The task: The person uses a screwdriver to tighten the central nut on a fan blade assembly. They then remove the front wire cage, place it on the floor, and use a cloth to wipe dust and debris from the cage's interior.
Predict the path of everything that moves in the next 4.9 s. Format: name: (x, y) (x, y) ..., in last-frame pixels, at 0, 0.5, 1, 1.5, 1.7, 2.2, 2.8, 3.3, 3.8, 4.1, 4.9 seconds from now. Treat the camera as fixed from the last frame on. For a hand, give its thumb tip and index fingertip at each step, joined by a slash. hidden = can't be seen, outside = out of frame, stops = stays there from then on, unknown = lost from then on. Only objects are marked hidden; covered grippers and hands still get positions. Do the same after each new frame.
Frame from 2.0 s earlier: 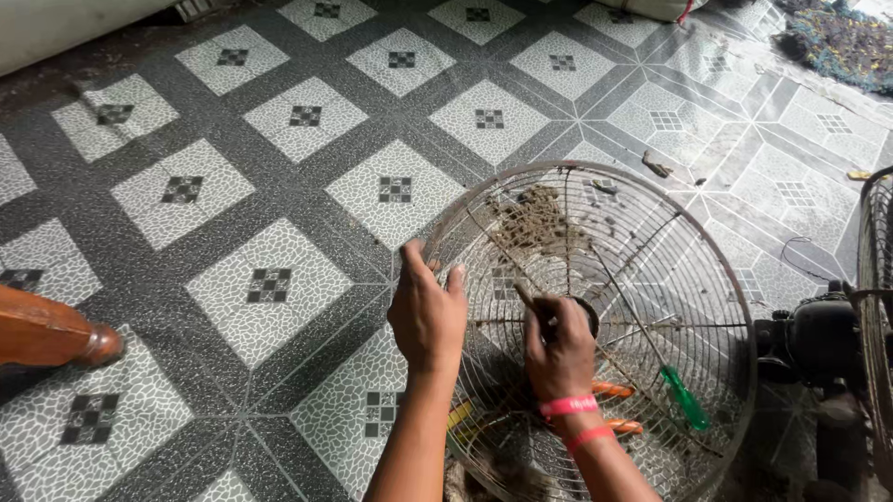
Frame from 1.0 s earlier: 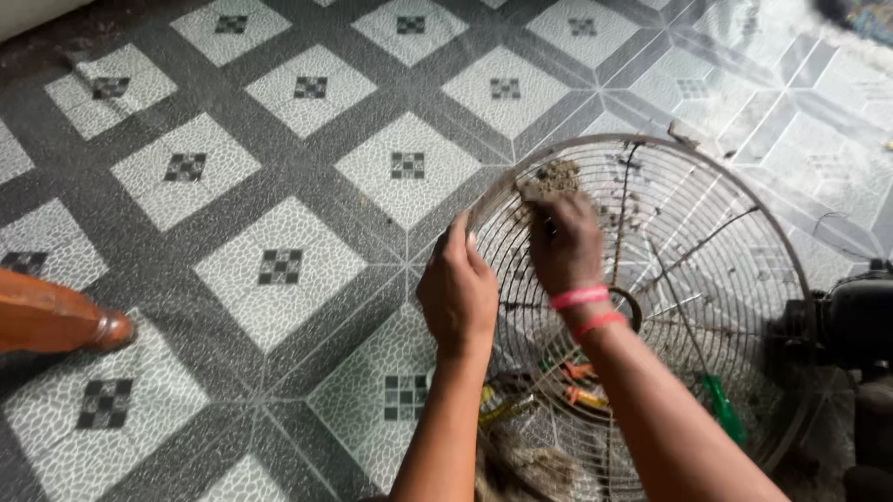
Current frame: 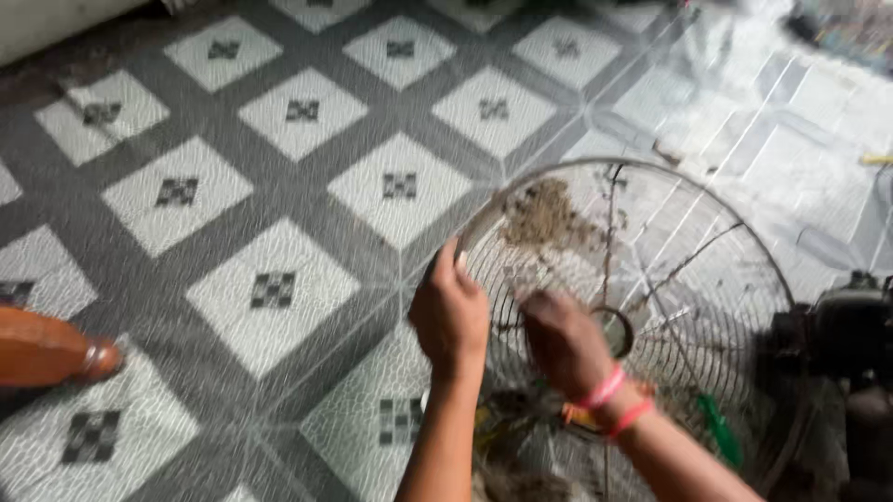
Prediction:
small dirty cleaning brush: hidden hidden (602, 246) hidden hidden hidden (485, 260) (532, 257) (584, 253) (592, 260) hidden
left hand: (457, 264)/(448, 234) (459, 267)/(453, 248) (459, 270)/(451, 248) (459, 263)/(453, 247) (464, 264)/(458, 247) (466, 266)/(464, 246) (461, 265)/(459, 239) (458, 268)/(453, 250) (470, 266)/(465, 246) (465, 267)/(460, 246) (464, 261)/(458, 246)
right hand: (552, 302)/(541, 289) (550, 282)/(548, 282) (583, 274)/(583, 277) (585, 254)/(581, 253) (560, 262)/(556, 264) (546, 244)/(544, 245) (533, 259)/(527, 244) (577, 261)/(569, 252) (543, 343)/(530, 316) (576, 293)/(577, 285) (617, 257)/(617, 264)

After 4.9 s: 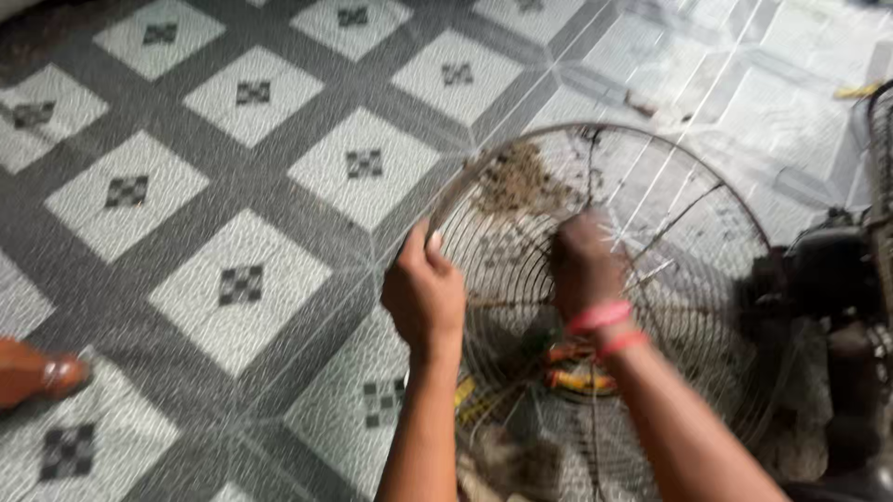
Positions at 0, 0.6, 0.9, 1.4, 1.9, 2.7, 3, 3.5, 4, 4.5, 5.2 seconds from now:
small dirty cleaning brush: hidden hidden (626, 207) hidden hidden (547, 301) (563, 296) (578, 336) (574, 280) (564, 274) (549, 307)
right hand: (591, 218)/(592, 225) (587, 209)/(587, 209) (618, 217)/(612, 209) (598, 237)/(598, 240) (590, 261)/(588, 254) (563, 305)/(564, 292) (575, 308)/(567, 296) (588, 336)/(577, 332) (583, 305)/(575, 285) (575, 296)/(553, 273) (577, 340)/(550, 310)

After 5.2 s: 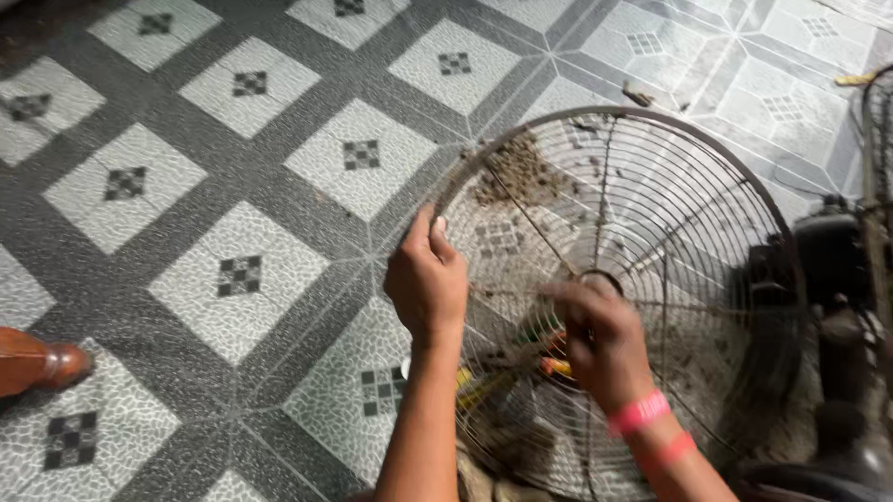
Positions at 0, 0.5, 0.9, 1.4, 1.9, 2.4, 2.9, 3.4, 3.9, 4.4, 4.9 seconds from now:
small dirty cleaning brush: (550, 291) (532, 263) (492, 285) (493, 329) (487, 256) (518, 280) (484, 361) (504, 242) (479, 351) (542, 239) (479, 318)
left hand: (435, 227)/(427, 209) (438, 227)/(431, 202) (428, 216)/(433, 204) (420, 216)/(437, 205) (421, 216)/(439, 203) (417, 216)/(433, 201) (418, 219)/(437, 201) (425, 215)/(443, 202) (419, 211)/(434, 194) (442, 216)/(438, 202) (435, 225)/(437, 207)
right hand: (577, 324)/(550, 294) (548, 293)/(528, 261) (517, 305)/(483, 282) (526, 335)/(486, 326) (517, 278)/(487, 258) (541, 296)/(511, 284) (510, 351)/(477, 354) (531, 254)/(508, 241) (515, 340)/(474, 345) (564, 278)/(542, 242) (509, 335)/(476, 322)

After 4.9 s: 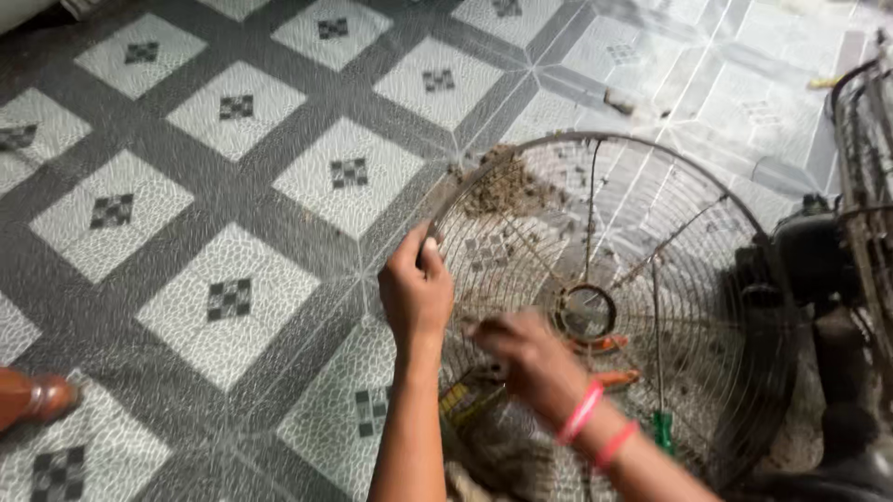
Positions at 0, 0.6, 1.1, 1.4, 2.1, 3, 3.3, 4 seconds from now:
round wire fan cage: (587, 314) (595, 314) (582, 312) (589, 311) (594, 312) (584, 317) (589, 296) (580, 317)
small dirty cleaning brush: (476, 332) (606, 238) (548, 262) (551, 248) (556, 220) (595, 172) (502, 225) (546, 276)
left hand: (427, 242)/(428, 224) (436, 239)/(430, 218) (423, 244)/(420, 226) (428, 242)/(430, 222) (431, 244)/(432, 222) (425, 248)/(426, 232) (425, 232)/(424, 212) (426, 251)/(400, 226)
right hand: (507, 348)/(473, 337) (597, 264)/(581, 220) (562, 293)/(544, 259) (622, 251)/(625, 211) (601, 239)/(580, 202) (597, 188)/(576, 164) (533, 256)/(503, 226) (567, 321)/(545, 274)

